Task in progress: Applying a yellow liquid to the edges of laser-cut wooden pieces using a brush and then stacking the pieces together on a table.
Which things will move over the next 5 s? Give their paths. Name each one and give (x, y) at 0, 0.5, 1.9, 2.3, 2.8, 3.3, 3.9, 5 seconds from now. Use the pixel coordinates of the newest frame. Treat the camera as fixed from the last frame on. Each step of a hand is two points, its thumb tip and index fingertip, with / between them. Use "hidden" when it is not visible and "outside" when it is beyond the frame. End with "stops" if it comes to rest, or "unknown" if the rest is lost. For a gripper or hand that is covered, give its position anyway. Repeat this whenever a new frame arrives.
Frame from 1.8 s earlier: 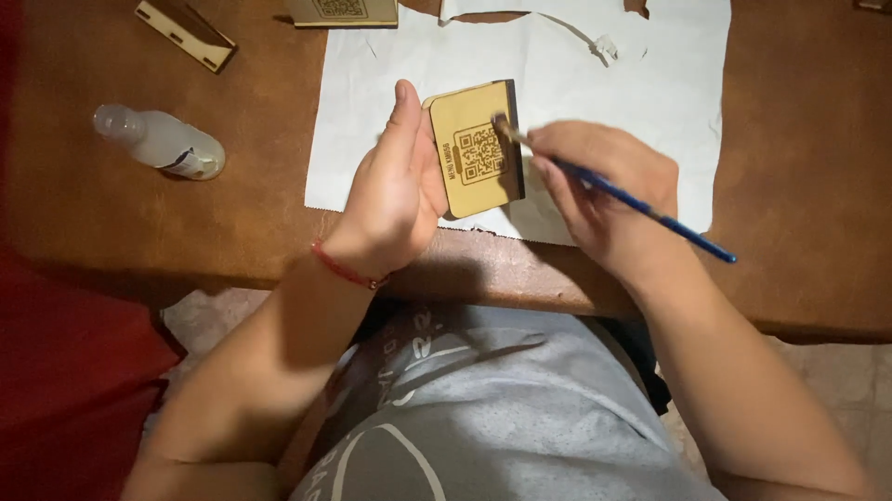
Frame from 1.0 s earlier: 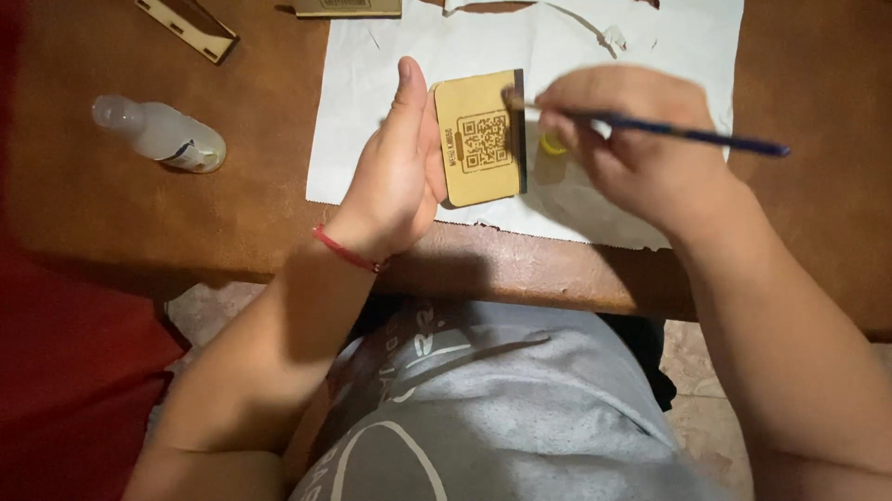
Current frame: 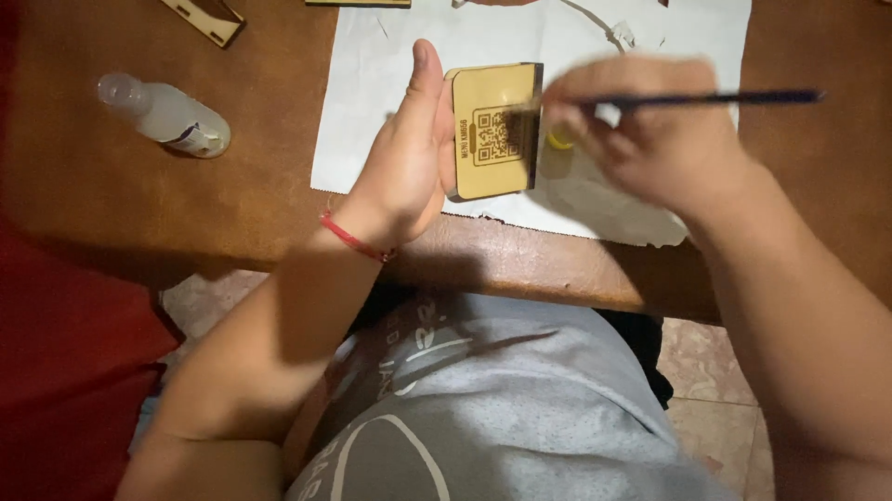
blue-handled paintbrush: (663, 100) (632, 158) (607, 109) (636, 128) (651, 73) (723, 68) (869, 185) (738, 74)
laser-cut wooden holder with QR code: (495, 131) (489, 130) (486, 136) (487, 138) (492, 136) (494, 137) (542, 165) (532, 97)
left hand: (419, 49)/(522, 70) (402, 46)/(522, 68) (371, 46)/(537, 75) (354, 45)/(525, 73) (358, 47)/(526, 67) (358, 49)/(521, 65) (601, 166)/(521, 181) (600, 89)/(507, 112)
right hand: (543, 108)/(549, 101) (527, 188)/(517, 166) (487, 127)/(493, 116) (506, 95)/(500, 93) (531, 75)/(536, 68) (581, 78)/(577, 79) (788, 149)/(773, 145) (675, 102)/(672, 94)

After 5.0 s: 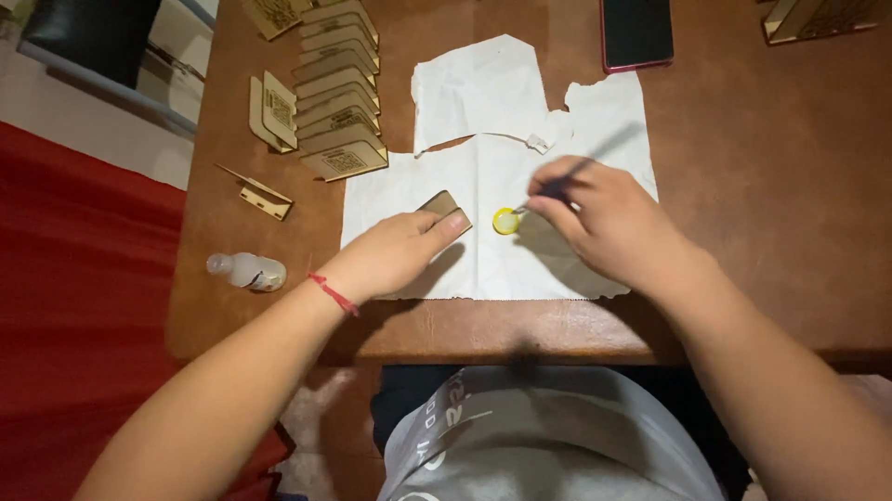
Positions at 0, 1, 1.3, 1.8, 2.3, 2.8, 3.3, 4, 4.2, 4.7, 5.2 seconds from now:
blue-handled paintbrush: (574, 170) (538, 158) (587, 139) (602, 141) (603, 205) (548, 275) (497, 258) (497, 209) (507, 159) (536, 243) (631, 191)
laser-cut wooden holder with QR code: (445, 217) (375, 207) (395, 222) (406, 225) (412, 231) (447, 185) (425, 184) (439, 202) (439, 205) stops
left hand: (468, 207)/(447, 227) (284, 206)/(391, 185) (302, 231)/(403, 195) (313, 232)/(411, 198) (321, 215)/(416, 189) (347, 148)/(458, 132) (323, 154)/(445, 132) (338, 158)/(458, 144) (337, 160)/(455, 151) (335, 162)/(454, 140) (339, 165)/(454, 157)
right hand: (536, 199)/(536, 193) (509, 199)/(508, 188) (534, 174)/(539, 176) (572, 147)/(571, 156) (550, 210)/(548, 198) (454, 225)/(457, 214) (414, 226)/(422, 213) (411, 223)/(417, 203) (432, 159)/(437, 151) (445, 265)/(448, 255) (602, 185)/(597, 173)

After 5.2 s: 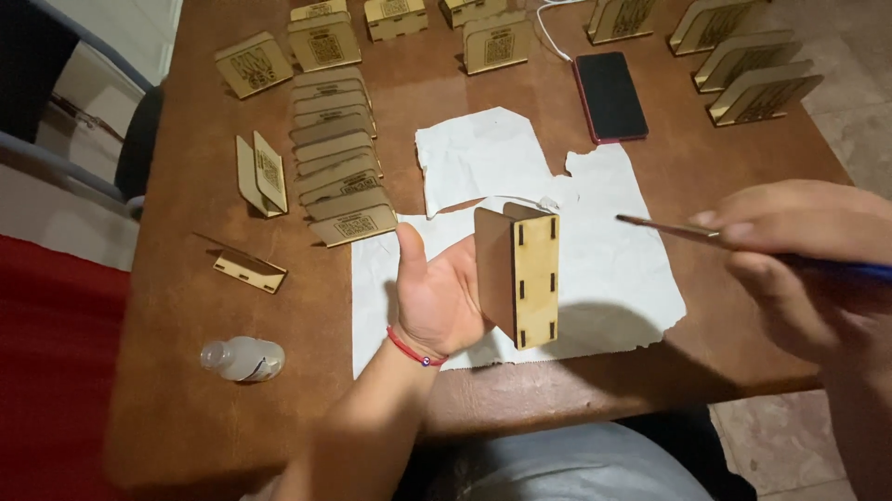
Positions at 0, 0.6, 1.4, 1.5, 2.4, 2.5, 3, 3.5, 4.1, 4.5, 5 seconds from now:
blue-handled paintbrush: (774, 253) outside outside outside (534, 34) (542, 20) (646, 216) (601, 248) (631, 215) (639, 217) (643, 278)
laser-cut wooden holder with QR code: (519, 274) (511, 252) (500, 240) (500, 239) (500, 239) (493, 231) (434, 184) (445, 194) (449, 198) (463, 204) (484, 226)
left hand: (403, 232)/(526, 220) (408, 222)/(523, 213) (395, 215)/(514, 207) (398, 216)/(514, 207) (398, 212)/(514, 205) (392, 206)/(510, 193) (380, 206)/(435, 166) (392, 213)/(436, 179) (386, 208)/(443, 174) (388, 201)/(459, 174) (400, 202)/(483, 185)
right hand: (740, 249)/(725, 237) outside outside outside (490, 40)/(497, 12) (494, 20)/outside (598, 226)/(590, 229) (551, 267)/(555, 264) (586, 228)/(587, 236) (625, 211)/(616, 227) (583, 269)/(576, 270)

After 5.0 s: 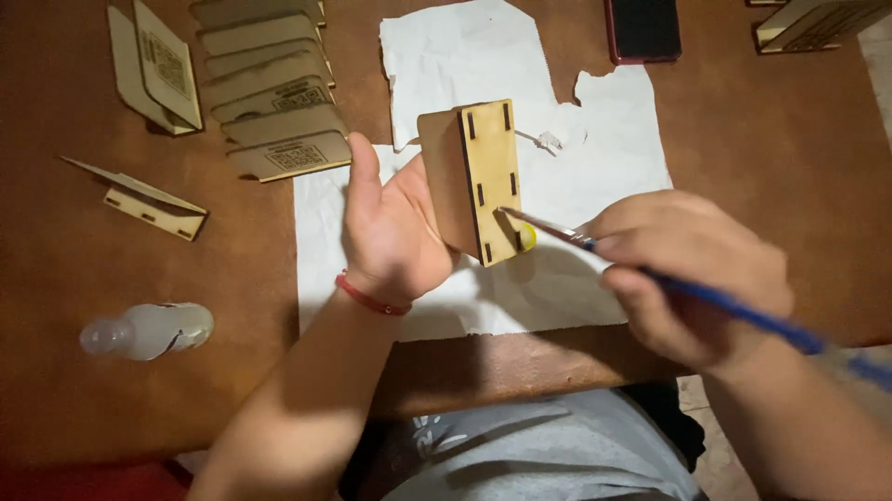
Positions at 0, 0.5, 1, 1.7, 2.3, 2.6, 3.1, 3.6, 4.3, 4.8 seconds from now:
blue-handled paintbrush: (697, 292) (687, 295) (671, 344) (698, 314) (703, 379) (722, 286) (684, 423) (705, 443) (783, 268) (641, 204)
laser-cut wooden holder with QR code: (472, 182) (476, 189) (474, 189) (483, 203) (481, 205) (485, 211) (487, 209) (488, 204) (511, 240) (462, 170)
left hand: (356, 141)/(475, 122) (349, 152)/(488, 137) (351, 152)/(482, 142) (358, 158)/(496, 157) (355, 159)/(492, 162) (359, 163)/(507, 166) (359, 165)/(501, 179) (358, 162)/(496, 169) (382, 173)/(538, 185) (332, 158)/(457, 94)
right hand: (613, 269)/(599, 264) (587, 277)/(567, 280) (558, 320)/(552, 314) (594, 303)/(573, 268) (615, 361)/(581, 345) (606, 281)/(600, 278) (605, 405)/(578, 360) (650, 446)/(592, 400) (676, 244)/(656, 221) (564, 233)/(567, 227)

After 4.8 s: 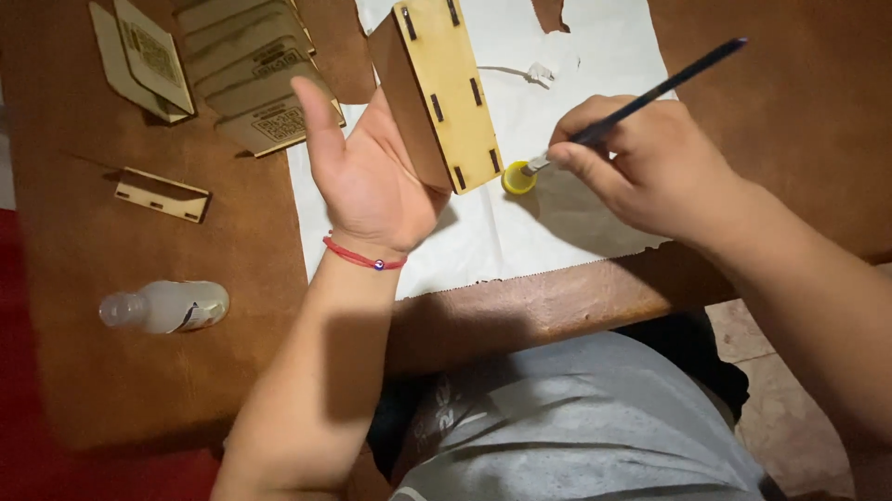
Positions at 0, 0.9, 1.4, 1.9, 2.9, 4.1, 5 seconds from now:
blue-handled paintbrush: (634, 106) (657, 76) (764, 5) (737, 159) (747, 187) (755, 130) (762, 160)
laser-cut wooden holder with QR code: (436, 95) (434, 98) (457, 116) (471, 139) (489, 164) (506, 167) (513, 175)
left hand: (296, 89)/(423, 17) (297, 84)/(427, 23) (324, 85)/(459, 57) (331, 87)/(494, 73) (345, 102)/(506, 99) (356, 100)/(519, 104) (365, 102)/(530, 110)
right hand: (555, 152)/(559, 148) (608, 84)/(607, 105) outside (604, 180)/(581, 147) (626, 210)/(585, 194) (655, 134)/(635, 118) (669, 145)/(641, 161)

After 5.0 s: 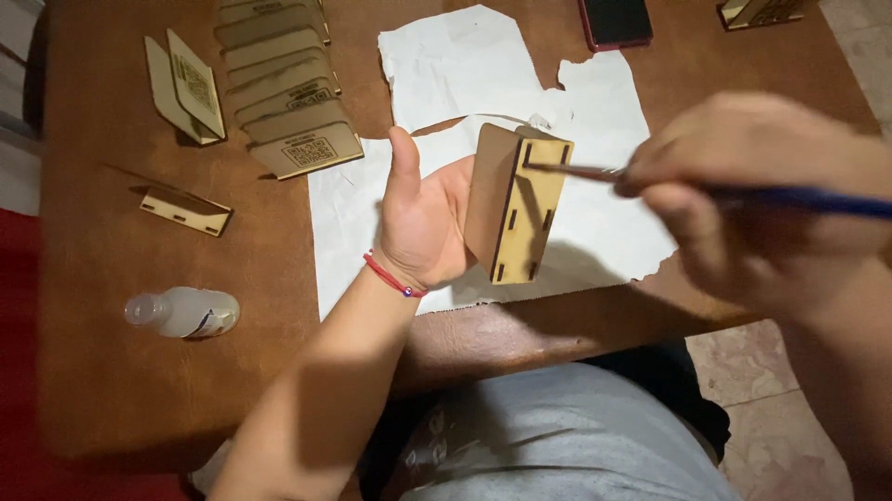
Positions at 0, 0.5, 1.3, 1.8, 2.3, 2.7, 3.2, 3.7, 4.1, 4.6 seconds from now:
blue-handled paintbrush: (718, 191) (737, 139) (705, 266) (723, 238) (733, 92) (701, 372) (702, 358) (730, 165) (711, 319) (724, 299)
laser-cut wooden holder with QR code: (519, 203) (522, 207) (514, 179) (516, 186) (522, 197) (524, 192) (527, 200) (530, 200) (532, 209) (532, 207)
left hand: (396, 136)/(534, 150) (399, 139)/(544, 159) (381, 134)/(533, 125) (380, 138)/(536, 139) (387, 141)/(544, 148) (387, 143)/(542, 140) (387, 141)/(546, 146) (386, 144)/(549, 146) (388, 149)/(550, 148) (388, 149)/(554, 159)
right hand: (649, 177)/(628, 191) (643, 128)/(624, 150) (607, 266)/(598, 262) (646, 226)/(627, 204) (782, 71)/(772, 72) (627, 359)/(603, 332) (616, 321)/(600, 311) (675, 170)/(666, 159) (655, 302)/(606, 277) (646, 276)/(623, 265)

